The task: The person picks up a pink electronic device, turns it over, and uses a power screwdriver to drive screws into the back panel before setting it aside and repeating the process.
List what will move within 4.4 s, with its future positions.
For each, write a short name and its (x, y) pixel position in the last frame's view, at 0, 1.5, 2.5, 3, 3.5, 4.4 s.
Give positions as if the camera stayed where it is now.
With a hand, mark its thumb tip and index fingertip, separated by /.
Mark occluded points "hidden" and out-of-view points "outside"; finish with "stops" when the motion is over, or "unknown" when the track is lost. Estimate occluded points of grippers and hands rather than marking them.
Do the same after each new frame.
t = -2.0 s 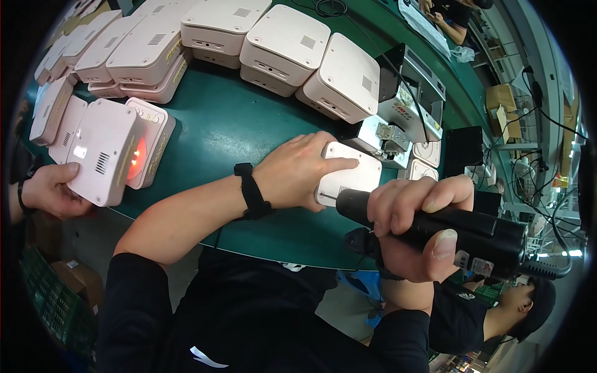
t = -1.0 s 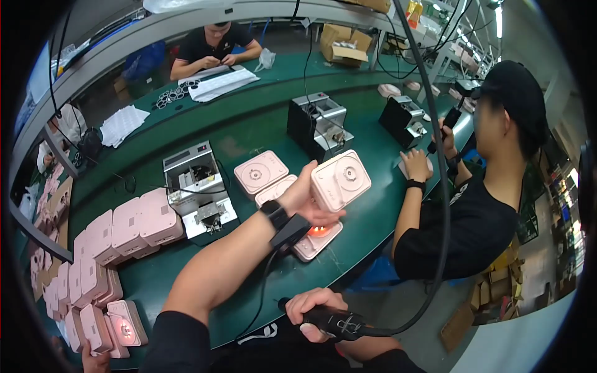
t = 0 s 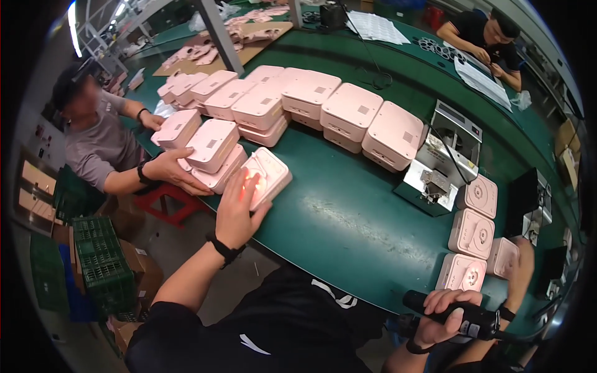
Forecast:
black power screwdriver: (455, 313) (506, 208) hidden hidden (470, 330) (508, 209)
pink electronic device: (262, 179) hidden (512, 272) (499, 262) (499, 262) hidden
pink electronic device: (213, 145) (213, 145) (213, 145) (213, 145) (272, 165) (398, 221)
right hand: (457, 312)/(461, 297) (517, 187)/(506, 178) unknown

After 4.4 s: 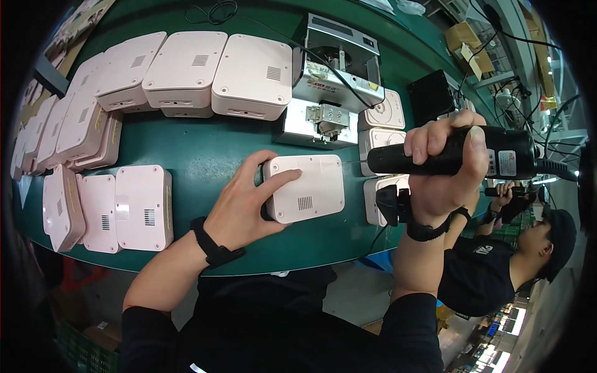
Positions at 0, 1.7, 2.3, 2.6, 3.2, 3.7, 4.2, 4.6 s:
black power screwdriver: (452, 154) (417, 122) (443, 129) (427, 115) (363, 149) (456, 140) (463, 177) (439, 194)
pink electronic device: (304, 188) (306, 185) (307, 183) (307, 184) (301, 185) (301, 175) stops
left hand: (280, 219)/(297, 174) (286, 218)/(301, 169) (286, 217)/(301, 169) (288, 217)/(302, 170) (285, 217)/(299, 168) (283, 214)/(295, 159) (285, 213)/(300, 160) (284, 209)/(296, 155)
right hand: (480, 132)/(455, 116) (428, 95)/(406, 89) (457, 99)/(437, 87) (453, 85)/(425, 75) (376, 130)/(354, 103) (496, 121)/(467, 94) (484, 157)/(460, 138) (454, 187)/(440, 169)

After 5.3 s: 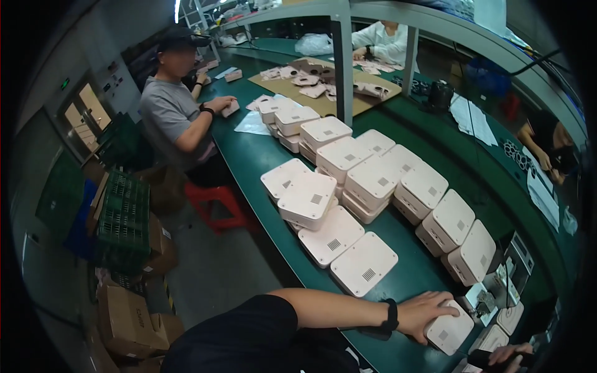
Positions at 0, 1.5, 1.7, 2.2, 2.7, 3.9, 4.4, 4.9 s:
black power screwdriver: (499, 360) (502, 360) (502, 362) outside outside hidden hidden hidden
pink electronic device: (450, 326) (448, 326) (450, 325) (450, 323) (390, 318) (440, 324) (448, 323) (448, 323)
left hand: (426, 340)/(461, 310) (423, 337)/(458, 314) (423, 336)/(459, 313) (424, 334)/(458, 312) (365, 343)/(386, 299) (415, 339)/(445, 311) (436, 359)/(442, 352) (424, 364)/(432, 360)

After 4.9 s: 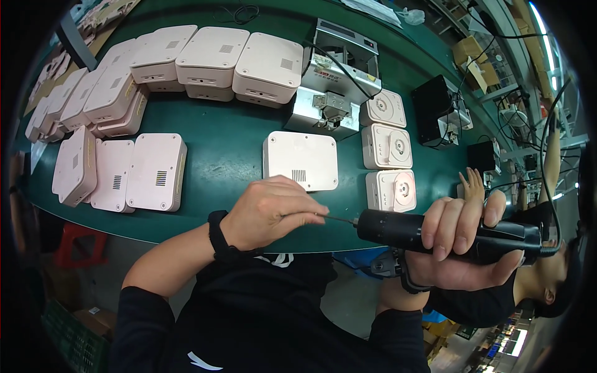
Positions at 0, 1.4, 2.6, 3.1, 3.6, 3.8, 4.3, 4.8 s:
black power screwdriver: (448, 236) hidden (416, 130) (346, 164) (459, 186) (494, 272) (457, 325) (436, 300)
pink electronic device: (300, 160) (301, 151) (308, 161) (306, 161) (296, 143) (361, 186) (430, 154) (448, 178)
left hand: (316, 221)/(322, 211) (307, 192)/(315, 149) (288, 195)/(304, 144) (290, 197)/(304, 146) (291, 191)/(300, 147) (327, 189)/(329, 157) (436, 132)/(419, 146) (374, 217)/(399, 199)
right hand: (523, 265)/(494, 214) (431, 153)/(404, 145) (486, 107)/(426, 86) (392, 182)/(364, 134) (440, 202)/(406, 143) (504, 295)/(469, 257) (458, 344)/(446, 318) (438, 310)/(422, 289)

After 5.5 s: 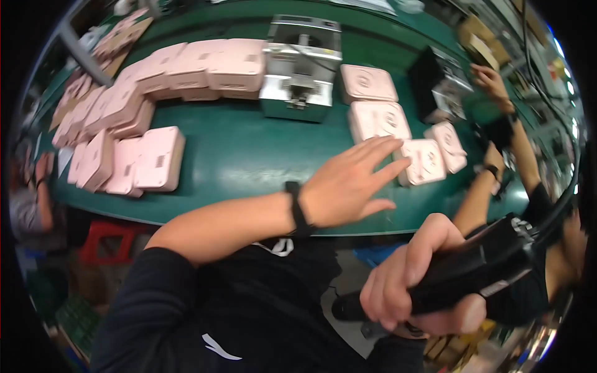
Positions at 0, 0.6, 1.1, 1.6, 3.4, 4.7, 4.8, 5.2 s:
black power screwdriver: (443, 275) (301, 264) (158, 220) (360, 60) (332, 24) (374, 108) (365, 96) (328, 40)
pink electronic device: (421, 161) (409, 148) (409, 148) (409, 148) (409, 148) (409, 148) (409, 148) hidden
pink electronic device: (160, 159) (195, 172) (297, 172) (276, 152) (276, 152) (289, 170) (287, 167) (284, 155)
left hand: (379, 200)/(399, 157) (202, 204)/(197, 165) (278, 206)/(298, 163) (152, 217)/(141, 101) (99, 124)/(114, 109) (264, 198)/(287, 155) (264, 194)/(285, 150) (260, 185)/(281, 139)
right hand: (478, 323)/(405, 267) outside/(151, 353) (139, 272)/(186, 210) (350, 19)/(336, 39) outside/(311, 9) (398, 89)/(380, 91) (393, 76)/(375, 79) (355, 4)/(329, 16)

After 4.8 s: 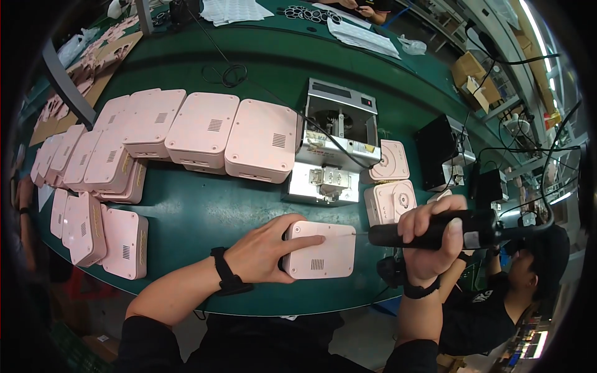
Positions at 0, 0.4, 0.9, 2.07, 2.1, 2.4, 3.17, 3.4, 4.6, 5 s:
black power screwdriver: (434, 231) (427, 175) (417, 194) (421, 168) (420, 169) (408, 196) (415, 209) (419, 171) (422, 260) (429, 233)
pink electronic device: (320, 250) (317, 238) (316, 237) (332, 236) (333, 236) (333, 236) (319, 238) (303, 231) stops
left hand: (293, 274)/(323, 237) (290, 265)/(320, 227) (291, 266)/(320, 226) (310, 263)/(335, 225) (311, 263)/(335, 225) (310, 262)/(336, 224) (295, 267)/(317, 231) (282, 261)/(303, 222) stops
right hand: (466, 226)/(443, 210) (473, 152)/(434, 139) (461, 172)/(422, 160) (477, 156)/(435, 138) (470, 149)/(428, 135) (469, 176)/(415, 155) (469, 198)/(422, 167) (474, 148)/(427, 133) (450, 274)/(425, 237) (495, 241)/(453, 195)

